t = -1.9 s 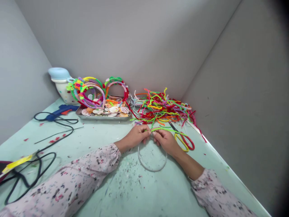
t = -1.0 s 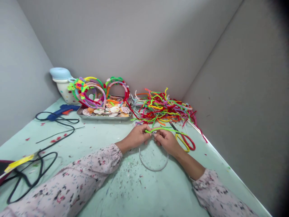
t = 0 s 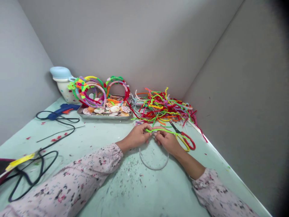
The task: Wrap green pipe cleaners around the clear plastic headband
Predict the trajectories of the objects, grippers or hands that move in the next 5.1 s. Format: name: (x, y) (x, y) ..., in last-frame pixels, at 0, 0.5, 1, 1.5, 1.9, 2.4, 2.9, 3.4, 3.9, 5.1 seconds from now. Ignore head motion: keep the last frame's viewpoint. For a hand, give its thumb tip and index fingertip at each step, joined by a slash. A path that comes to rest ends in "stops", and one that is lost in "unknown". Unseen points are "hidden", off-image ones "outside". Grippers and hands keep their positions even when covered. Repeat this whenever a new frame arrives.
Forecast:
right hand: (156, 134)/(155, 137) (155, 133)/(153, 136) (155, 134)/(155, 139) (156, 134)/(151, 132) (155, 133)/(155, 139) (156, 133)/(157, 139) (157, 132)/(153, 131) (156, 133)/(153, 130) (155, 133)/(152, 132) (155, 133)/(154, 133)

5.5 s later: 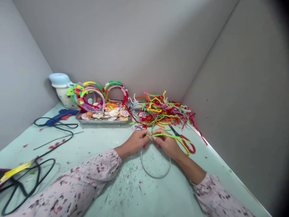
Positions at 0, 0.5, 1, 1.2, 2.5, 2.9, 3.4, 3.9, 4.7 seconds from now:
green pipe cleaner: (170, 136) (170, 138) (170, 138) (169, 139) (170, 136) (170, 139) (170, 139) (170, 139) (169, 148)

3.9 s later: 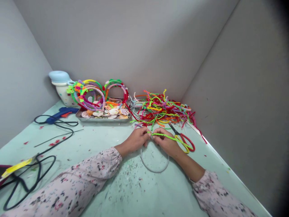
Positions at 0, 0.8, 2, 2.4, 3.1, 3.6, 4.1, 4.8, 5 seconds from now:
green pipe cleaner: (170, 137) (169, 147) (164, 150) (163, 150) (160, 153) (161, 152) (161, 152) (160, 153) (159, 154)

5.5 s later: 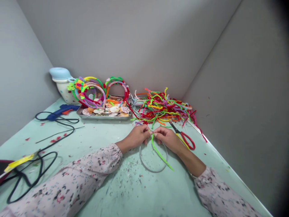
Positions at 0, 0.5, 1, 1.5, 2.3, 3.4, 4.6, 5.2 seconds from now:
green pipe cleaner: (158, 152) (158, 152) (160, 152) (160, 152) (161, 151) (161, 148) stops

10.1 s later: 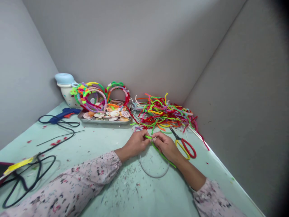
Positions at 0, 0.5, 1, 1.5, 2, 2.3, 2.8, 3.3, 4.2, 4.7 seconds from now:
left hand: (151, 140)/(149, 141) (151, 140)/(149, 141) (151, 140)/(149, 141) (151, 140)/(149, 141) (150, 140)/(149, 142) (151, 140)/(150, 140) (150, 140)/(149, 141) (151, 138)/(151, 137) (149, 131)/(147, 134) (151, 134)/(149, 135)
right hand: (154, 139)/(152, 138) (154, 139)/(152, 138) (154, 140)/(152, 138) (154, 139)/(152, 138) (153, 139)/(152, 139) (154, 139)/(152, 139) (154, 139)/(152, 139) (154, 139)/(153, 137) (162, 131)/(158, 131) (154, 139)/(152, 137)

